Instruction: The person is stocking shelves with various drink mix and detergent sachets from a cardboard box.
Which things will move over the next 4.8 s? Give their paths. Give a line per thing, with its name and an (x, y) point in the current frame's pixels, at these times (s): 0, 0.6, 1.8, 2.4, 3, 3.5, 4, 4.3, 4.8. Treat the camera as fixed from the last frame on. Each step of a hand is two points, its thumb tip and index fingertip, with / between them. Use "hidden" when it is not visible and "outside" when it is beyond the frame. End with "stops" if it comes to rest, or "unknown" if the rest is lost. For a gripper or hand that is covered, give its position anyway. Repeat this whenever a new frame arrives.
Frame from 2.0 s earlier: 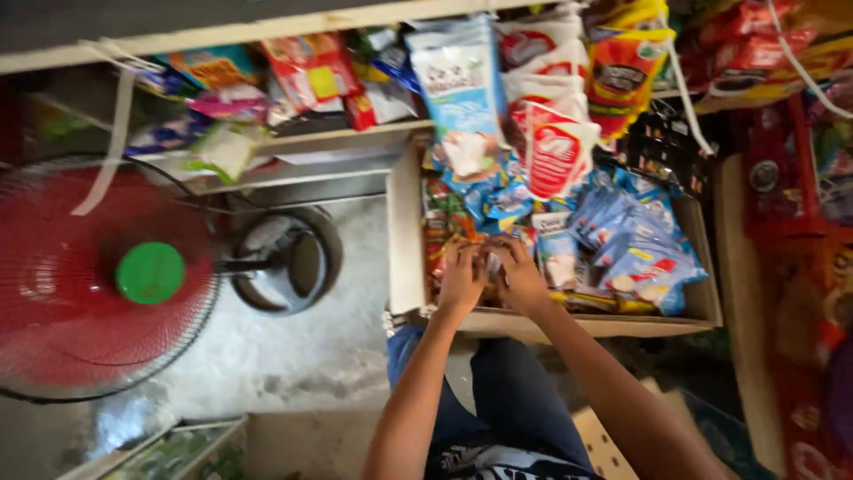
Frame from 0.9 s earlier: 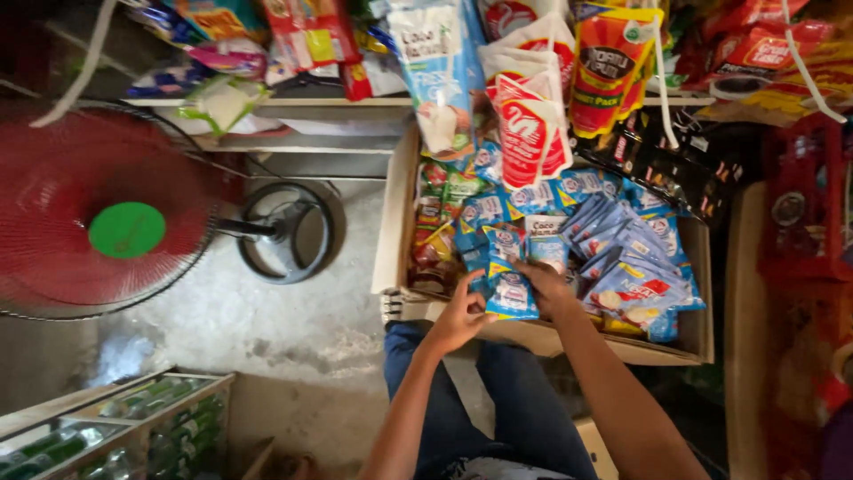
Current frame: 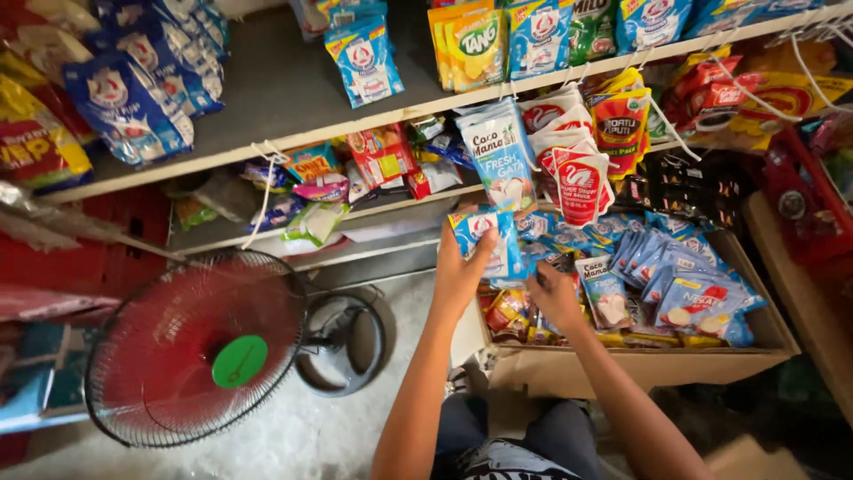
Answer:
blue Bear Brand sachet strip: (488, 245) (508, 251) (462, 212) (466, 200) (446, 185) (486, 197) (496, 228) (493, 227) (476, 203)
left hand: (493, 232)/(477, 212) (513, 244)/(458, 191) (463, 206)/(441, 178) (464, 178)/(423, 136) (404, 137)/(381, 120) (488, 189)/(471, 156) (501, 229)/(461, 174) (495, 225)/(477, 180) (466, 213)/(432, 147)
right hand: (527, 278)/(533, 279) (554, 235)/(519, 228) (498, 281)/(495, 254) (490, 290)/(495, 273) (504, 293)/(501, 272) (497, 268)/(505, 244) (530, 234)/(513, 221) (529, 224)/(523, 199) (506, 247)/(504, 234)

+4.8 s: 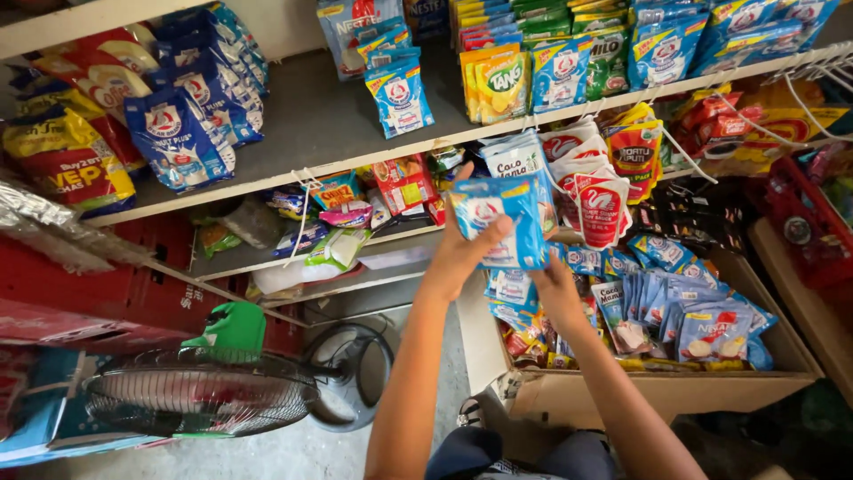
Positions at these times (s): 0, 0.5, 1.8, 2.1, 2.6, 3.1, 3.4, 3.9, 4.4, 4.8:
blue Bear Brand sachet strip: (501, 224) (521, 254) (505, 244) (489, 241) (481, 258) (393, 179) (357, 109) (357, 96) stops
left hand: (507, 224)/(469, 168) (532, 261)/(482, 189) (502, 247)/(472, 190) (479, 244)/(452, 181) (476, 276)/(447, 207) (413, 227)/(327, 149) (381, 147)/(281, 91) (376, 128)/(295, 71) (322, 83)/(315, 73) (288, 76)/(316, 66)
right hand: (530, 266)/(526, 255) (566, 225)/(533, 218) (577, 226)/(531, 223) (511, 306)/(528, 286) (545, 224)/(495, 226) (419, 132)/(407, 123) (366, 60)/(363, 55) (396, 46)/(387, 19) (425, 47)/(438, 42) (433, 45)/(441, 33)

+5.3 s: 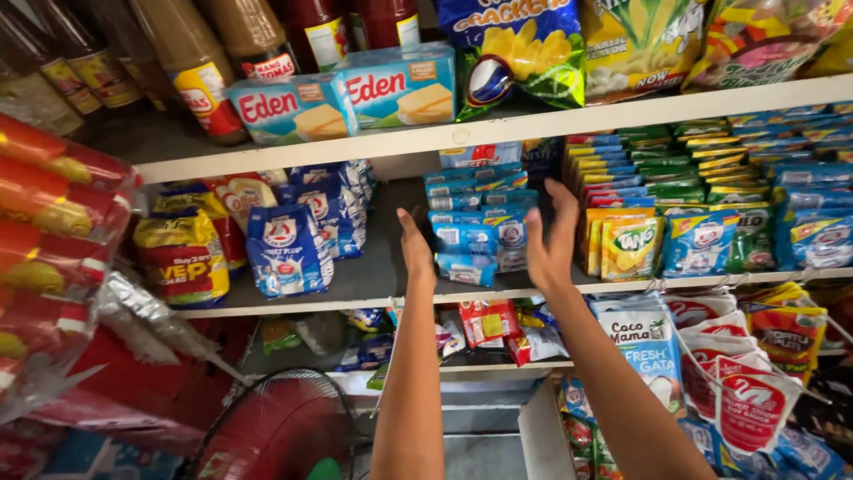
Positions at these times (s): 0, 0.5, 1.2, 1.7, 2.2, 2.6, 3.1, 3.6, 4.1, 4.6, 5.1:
blue Bear Brand sachet strip: (691, 431) (691, 431) (691, 431) (691, 431) (691, 431) (691, 431) (705, 438) outside outside outside outside
left hand: (400, 211)/(421, 206) (404, 216)/(420, 208) (450, 216)/(414, 202) (543, 390)/(539, 372) outside outside outside outside outside outside/(816, 458) outside
right hand: (531, 212)/(553, 184) (477, 273)/(479, 252) (476, 254)/(485, 225) (563, 416)/(556, 388) outside outside (721, 479)/(719, 456) outside outside/(756, 472) outside outside

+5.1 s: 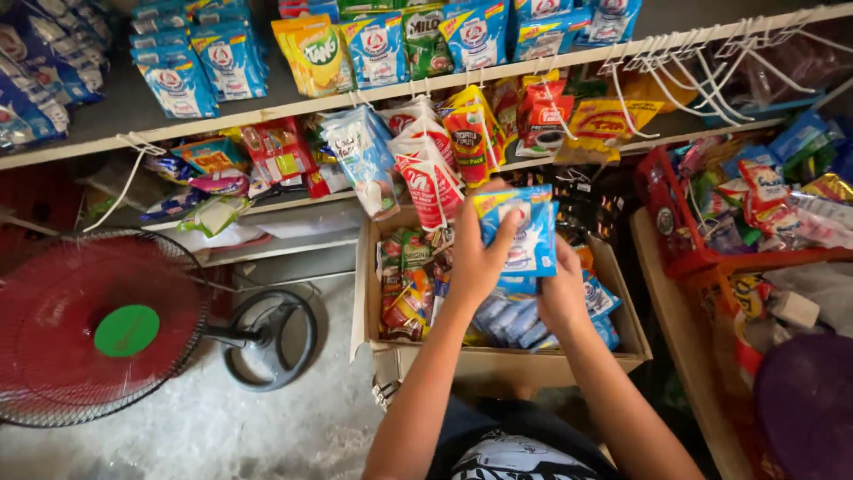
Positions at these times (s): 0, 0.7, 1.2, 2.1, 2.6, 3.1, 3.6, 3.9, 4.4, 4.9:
blue Bear Brand sachet strip: (517, 237) (520, 206) (502, 229) (514, 225) (410, 213) (258, 135) (246, 79) (242, 84) (234, 84) (228, 89)
left hand: (515, 215)/(497, 186) (539, 205)/(479, 139) (481, 171)/(460, 147) (523, 214)/(479, 171) (418, 210)/(346, 164) (238, 150)/(195, 98) (241, 111)/(151, 45) (234, 113)/(141, 41) (228, 90)/(170, 42) (224, 84)/(168, 47)
right hand: (535, 244)/(526, 228) (505, 280)/(514, 267) (515, 297)/(514, 274) (556, 229)/(526, 219) (459, 194)/(430, 175) (273, 179)/(283, 89) (238, 105)/(269, 37) (248, 123)/(274, 54) (229, 91)/(259, 47) (225, 83)/(251, 47)

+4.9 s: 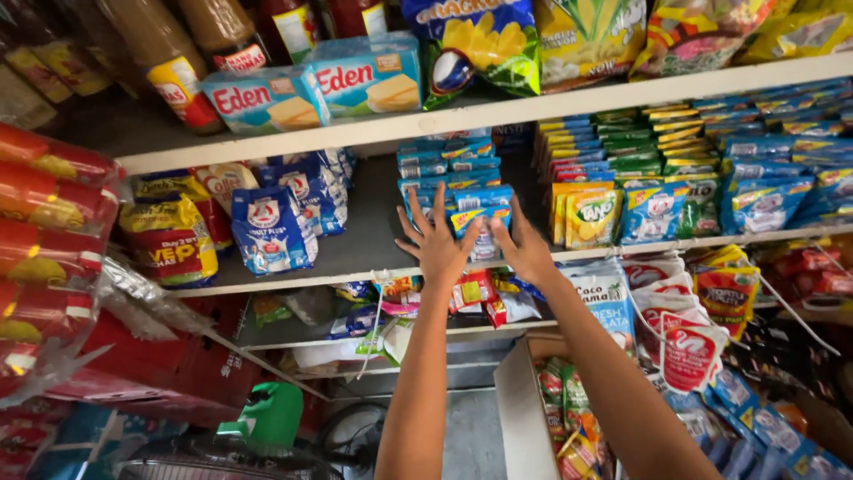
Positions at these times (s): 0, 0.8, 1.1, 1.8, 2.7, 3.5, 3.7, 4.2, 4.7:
blue Bear Brand sachet strip: (760, 416) (760, 416) (760, 416) (760, 416) (756, 437) (806, 442) (845, 446) (833, 362) (805, 371)
left hand: (483, 221)/(441, 186) (514, 220)/(517, 193) (508, 222)/(509, 195) (635, 431)/(641, 406) outside outside/(842, 415) outside outside outside
right hand: (494, 222)/(509, 190) (501, 249)/(515, 216) (501, 249)/(513, 214) (635, 451)/(621, 421) outside outside outside outside outside/(832, 384)

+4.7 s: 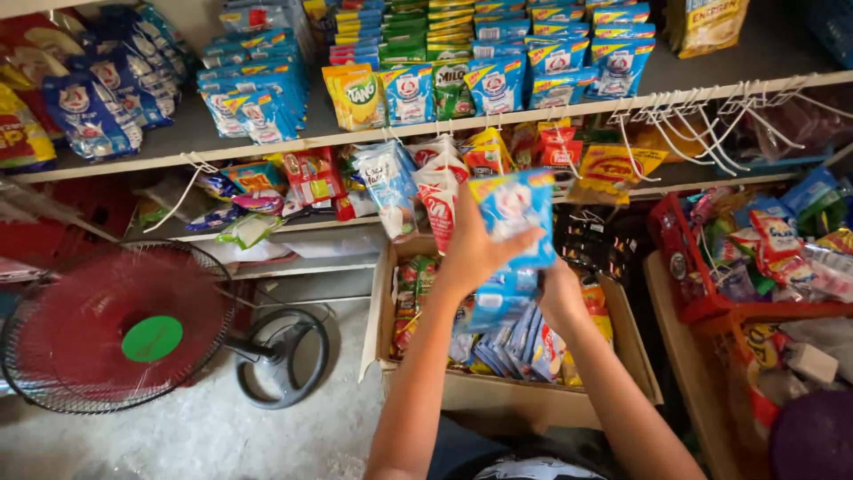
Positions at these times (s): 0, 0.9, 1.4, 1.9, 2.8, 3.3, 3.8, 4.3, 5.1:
blue Bear Brand sachet strip: (513, 233) (515, 222) (497, 249) (487, 248) (400, 222) (328, 119) (337, 101) (319, 87) (328, 64)
left hand: (537, 230)/(490, 180) (536, 241)/(507, 187) (515, 258)/(497, 215) (479, 242)/(479, 224) (390, 240)/(374, 183) (309, 129)/(256, 77) (320, 127)/(263, 61) (312, 88)/(249, 43) (331, 73)/(272, 27)
right hand: (543, 244)/(522, 239) (519, 268)/(517, 241) (533, 252)/(513, 237) (551, 249)/(510, 241) (419, 193)/(418, 157) (302, 159)/(317, 80) (312, 140)/(331, 60) (310, 125)/(310, 114) (329, 143)/(327, 126)

